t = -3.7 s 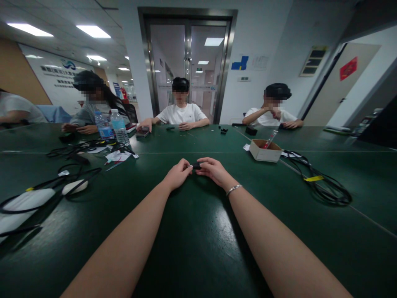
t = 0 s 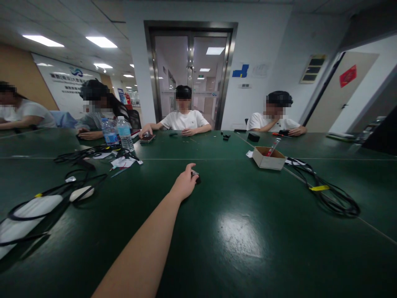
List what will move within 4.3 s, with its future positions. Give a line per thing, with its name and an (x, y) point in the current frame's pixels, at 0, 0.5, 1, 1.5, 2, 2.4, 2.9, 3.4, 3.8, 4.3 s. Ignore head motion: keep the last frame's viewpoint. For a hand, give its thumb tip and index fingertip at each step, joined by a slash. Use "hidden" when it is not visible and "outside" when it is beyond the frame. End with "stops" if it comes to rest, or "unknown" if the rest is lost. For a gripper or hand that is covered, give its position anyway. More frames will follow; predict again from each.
small black plastic device: (198, 180) (198, 180) (195, 178) (191, 171) (198, 170) stops
left hand: (197, 175)/(196, 165) (198, 176)/(199, 170) (194, 172)/(196, 170) (191, 167)/(190, 165) (190, 170)/(188, 166) (191, 171)/(190, 168) (192, 170)/(191, 169) (191, 169)/(191, 169) (191, 169)/(191, 170) (191, 167)/(190, 172)

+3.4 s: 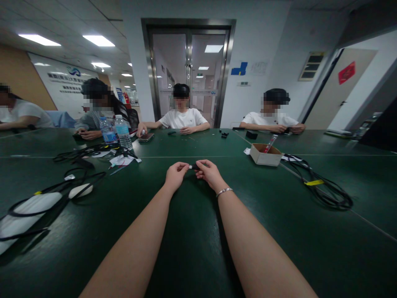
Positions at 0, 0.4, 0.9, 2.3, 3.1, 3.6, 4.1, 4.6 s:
left hand: (189, 166)/(189, 166) (188, 165)/(188, 167) (188, 164)/(188, 169) (181, 163)/(182, 175) (181, 163)/(182, 176) (184, 163)/(184, 173) (186, 168)/(187, 166) (186, 166)/(187, 164)
right hand: (196, 162)/(197, 163) (196, 162)/(197, 163) (195, 163)/(196, 163) (191, 169)/(192, 165) (190, 171)/(191, 165) (191, 169)/(192, 165) (193, 163)/(195, 167) (192, 164)/(194, 167)

